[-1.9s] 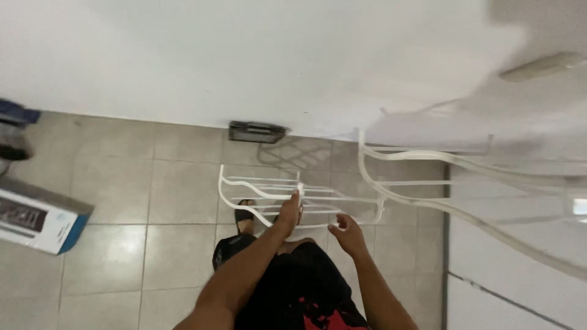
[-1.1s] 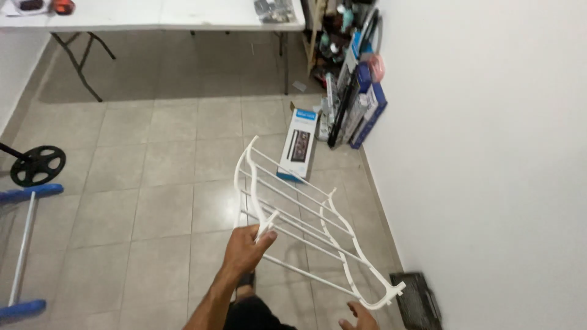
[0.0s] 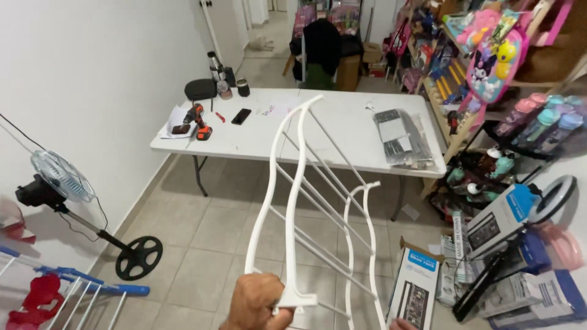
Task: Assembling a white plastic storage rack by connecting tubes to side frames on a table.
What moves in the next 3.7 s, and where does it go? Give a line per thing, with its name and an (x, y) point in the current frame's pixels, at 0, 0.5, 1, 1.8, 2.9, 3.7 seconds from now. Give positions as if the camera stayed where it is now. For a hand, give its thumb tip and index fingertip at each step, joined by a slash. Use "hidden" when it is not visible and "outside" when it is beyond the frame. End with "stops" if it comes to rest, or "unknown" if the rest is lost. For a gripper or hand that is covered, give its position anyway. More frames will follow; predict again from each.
white plastic rack with tubes: (316, 225) (312, 140) (320, 123) (317, 117) stops
left hand: (284, 304)/(272, 306) (250, 151)/(247, 160) (264, 119)/(260, 125) (270, 120)/(271, 126) (169, 100)/(174, 101) (129, 61)/(132, 62)
right hand: (392, 314)/(395, 311) (389, 186)/(388, 186) (390, 149)/(387, 151) (360, 136)/(358, 140) (196, 100)/(199, 94) (139, 67)/(143, 71)

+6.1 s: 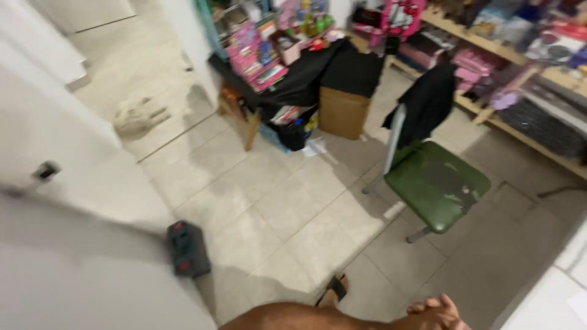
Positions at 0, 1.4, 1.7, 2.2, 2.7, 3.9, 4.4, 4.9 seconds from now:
right hand: (454, 316)/(437, 296) outside outside (580, 279)/(586, 303) outside outside outside outside

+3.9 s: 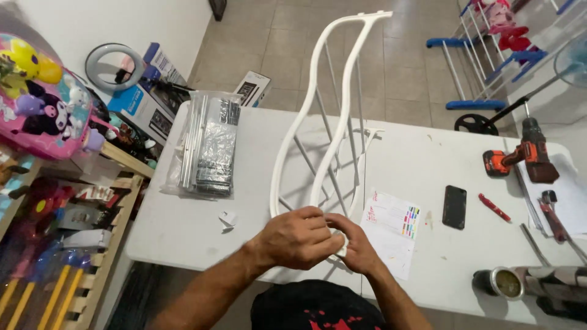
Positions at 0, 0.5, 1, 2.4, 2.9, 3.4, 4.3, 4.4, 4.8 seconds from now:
white plastic rack with tubes: (326, 147) (353, 147) (352, 139) (346, 136) (340, 137) (327, 143) (315, 160) (318, 162) (355, 163)
left hand: (336, 241)/(338, 235) (341, 251)/(340, 206) (363, 239)/(363, 200) (368, 214)/(360, 183) (340, 195)/(355, 178) (339, 222)/(340, 199) (309, 245)/(309, 220) (315, 242)/(308, 216) (319, 231)/(304, 207)
right hand: (333, 239)/(325, 221) (335, 238)/(323, 232) (351, 220)/(347, 224) (341, 211)/(338, 219) (352, 199)/(338, 209) (337, 209)/(321, 213) (310, 230)/(314, 238) (311, 223)/(320, 224) (303, 210)/(325, 202)

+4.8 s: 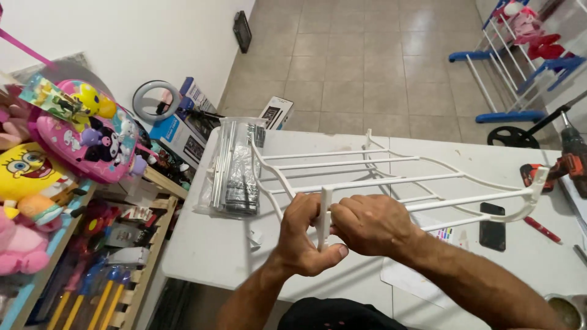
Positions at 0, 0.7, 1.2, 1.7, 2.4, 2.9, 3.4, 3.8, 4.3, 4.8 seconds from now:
white plastic rack with tubes: (376, 183) (376, 180) (376, 164) (377, 154) (367, 194) (364, 177) (338, 135) (361, 136) (368, 115) (370, 115)
left hand: (341, 249)/(325, 226) (335, 260)/(320, 243) (331, 253)/(320, 235) (319, 247)/(300, 232) (310, 276)/(301, 257) (310, 324)/(325, 270) (304, 184)/(295, 186) (293, 156)/(281, 164) (282, 159)/(278, 162) (274, 158)/(268, 162)
right hand: (325, 229)/(347, 221) (336, 244)/(349, 242) (334, 234)/(352, 235) (337, 261)/(366, 243) (364, 233)/(355, 220) (324, 203)/(346, 203) (301, 198)/(311, 200) (290, 169)/(313, 186) (284, 170)/(306, 169) (270, 168)/(283, 166)

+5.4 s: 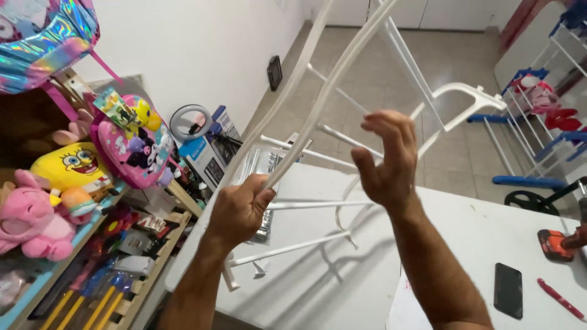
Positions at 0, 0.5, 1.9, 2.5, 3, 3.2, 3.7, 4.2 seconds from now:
white plastic rack with tubes: (349, 151) (377, 161) (364, 157) (360, 149) (366, 176) (356, 164) (363, 170) (333, 152)
left hand: (271, 186)/(268, 185) (309, 159)/(298, 152) (292, 134)/(282, 147) (288, 132)/(281, 144) (284, 141)/(279, 144) (284, 133)/(273, 142) (277, 128)/(269, 139) (262, 126)/(251, 133)
right hand: (344, 152)/(352, 131) (325, 167)/(337, 172) (284, 154)/(298, 157) (280, 149)/(292, 154) (278, 156)/(285, 179) (271, 149)/(283, 160) (273, 146)/(287, 165) (264, 170)/(270, 156)

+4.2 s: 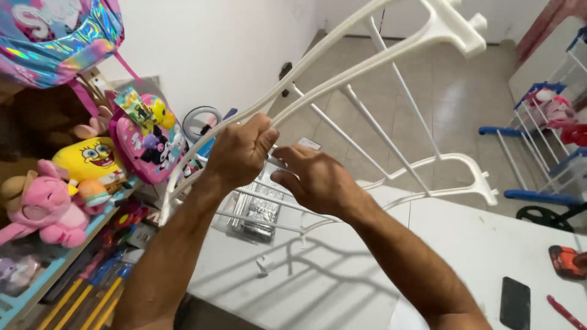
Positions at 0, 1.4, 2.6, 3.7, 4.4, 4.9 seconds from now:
white plastic rack with tubes: (344, 156) (334, 229) (331, 218) (311, 217) (342, 214) (368, 226)
left hand: (277, 128)/(266, 135) (371, 114)/(340, 122) (361, 138)/(345, 131) (338, 111)/(315, 113) (311, 139)/(310, 107) (285, 155)/(287, 147)
right hand: (277, 170)/(283, 158) (336, 136)/(344, 151) (333, 146)/(342, 172) (322, 181)/(328, 188) (326, 111)/(330, 121) (284, 156)/(296, 174)

